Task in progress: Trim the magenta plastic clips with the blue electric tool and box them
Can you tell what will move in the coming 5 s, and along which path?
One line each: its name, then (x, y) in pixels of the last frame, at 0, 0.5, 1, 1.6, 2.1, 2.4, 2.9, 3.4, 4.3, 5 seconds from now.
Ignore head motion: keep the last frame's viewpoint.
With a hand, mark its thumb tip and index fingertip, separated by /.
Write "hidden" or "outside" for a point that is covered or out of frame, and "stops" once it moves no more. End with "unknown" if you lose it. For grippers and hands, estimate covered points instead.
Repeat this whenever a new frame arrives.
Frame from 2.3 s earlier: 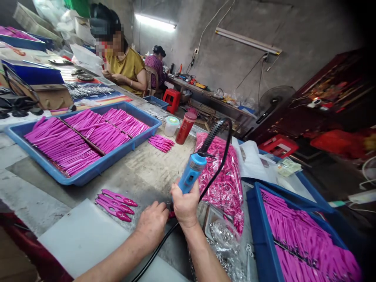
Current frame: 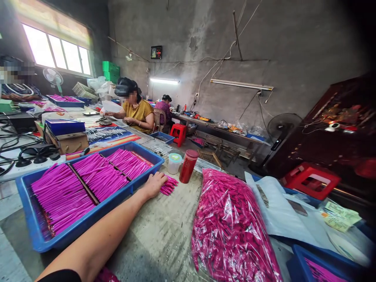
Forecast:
blue electric tool: hidden outside outside outside outside outside outside outside outside (228, 279)
magenta plastic clip: (164, 184) (166, 261) outside (159, 279) outside outside outside outside outside outside
left hand: (166, 182)/(166, 183) (161, 258)/(161, 263) outside (157, 281)/outside outside outside outside outside outside outside

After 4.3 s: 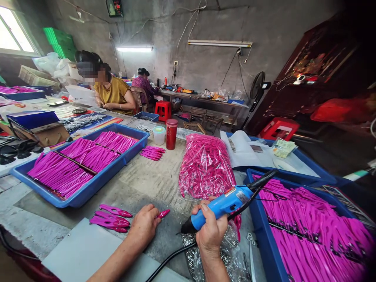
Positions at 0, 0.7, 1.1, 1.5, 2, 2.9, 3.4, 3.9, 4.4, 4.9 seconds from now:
blue electric tool: (221, 207) (194, 188) (188, 186) (188, 186) (179, 183) (206, 201) (204, 199) (204, 198) (206, 198) (190, 186)
magenta plastic clip: (161, 215) (162, 216) (163, 216) (164, 216) (164, 216) (164, 220) (165, 221) (165, 222) (165, 218) (166, 219)
left hand: (156, 218)/(156, 224) (159, 217)/(160, 224) (159, 217)/(161, 224) (160, 216)/(162, 222) (159, 217)/(163, 223) (160, 221)/(161, 229) (160, 222)/(161, 231) (160, 222)/(161, 231) (161, 219)/(162, 228) (162, 219)/(162, 227)
right hand: (205, 204)/(212, 200) (177, 190)/(187, 185) (171, 188)/(182, 183) (171, 189)/(180, 183) (160, 193)/(170, 185) (184, 201)/(195, 193) (184, 200)/(195, 193) (184, 200)/(194, 193) (186, 200)/(196, 193) (173, 189)/(183, 184)

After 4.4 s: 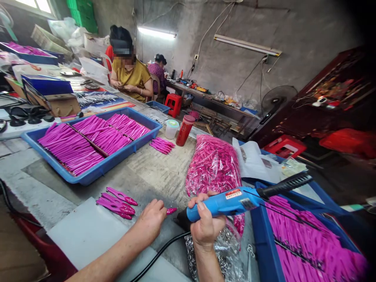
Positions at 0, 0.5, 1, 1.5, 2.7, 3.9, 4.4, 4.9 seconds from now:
blue electric tool: (222, 204) (206, 188) (204, 187) (184, 170) (236, 220) hidden hidden (236, 218)
magenta plastic clip: (167, 211) (168, 213) (168, 213) (169, 213) (117, 213) hidden hidden hidden
magenta plastic clip: hidden hidden hidden hidden hidden hidden (163, 144) (165, 194)
left hand: (163, 212)/(163, 220) (164, 212)/(163, 220) (165, 212)/(163, 220) (164, 213)/(165, 219) (123, 207)/(116, 213) (160, 144)/(162, 145) (163, 142)/(164, 144) (159, 193)/(161, 195)
right hand: (201, 201)/(209, 195) (188, 188)/(197, 184) (186, 186)/(195, 183) (170, 182)/(176, 179) (211, 212)/(221, 208) unknown

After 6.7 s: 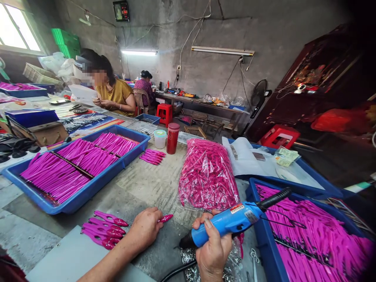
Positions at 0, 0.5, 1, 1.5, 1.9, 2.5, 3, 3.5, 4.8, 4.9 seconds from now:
blue electric tool: (225, 222) (224, 223) (225, 222) (225, 222) (223, 221) (197, 196) (196, 196) (187, 192) (211, 205) (209, 201)
right hand: (208, 218)/(215, 215) (208, 218)/(215, 214) (208, 218)/(214, 214) (208, 219)/(214, 214) (205, 218)/(213, 212) (178, 199)/(186, 196) (176, 199)/(182, 200) (166, 201)/(174, 197) (191, 204)/(201, 199) (189, 201)/(199, 197)

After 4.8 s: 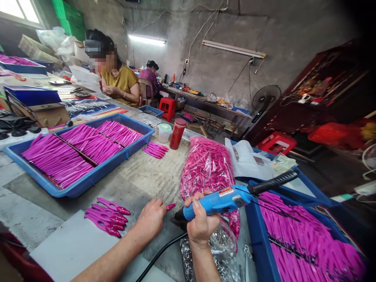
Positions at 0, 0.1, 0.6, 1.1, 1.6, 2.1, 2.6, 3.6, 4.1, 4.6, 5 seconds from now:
blue electric tool: (216, 202) (215, 198) (205, 188) (207, 189) (202, 186) (199, 186) (185, 175) (224, 209) (231, 217) (228, 217) (228, 217)
right hand: (197, 199)/(205, 195) (195, 196)/(204, 193) (188, 186)/(197, 184) (189, 187)/(199, 184) (184, 185)/(194, 183) (182, 185)/(192, 182) (170, 183)/(176, 180) (205, 203)/(214, 200) (215, 211)/(220, 210) (214, 210)/(218, 208) (214, 210)/(218, 208)

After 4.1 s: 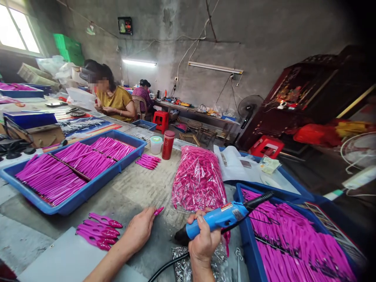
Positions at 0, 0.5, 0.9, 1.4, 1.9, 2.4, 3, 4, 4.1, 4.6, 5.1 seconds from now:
magenta plastic clip: (156, 213) (155, 213) (156, 213) (156, 214) (155, 213) (157, 215) (154, 217) (157, 222) (158, 222) stops
left hand: (154, 214)/(154, 220) (155, 216)/(153, 222) (156, 216)/(153, 224) (156, 216)/(153, 224) (155, 216)/(152, 224) (156, 219)/(153, 224) (150, 221)/(151, 220) (155, 224)/(153, 228) (156, 224)/(154, 229) (157, 225)/(154, 232) (157, 225)/(155, 232)

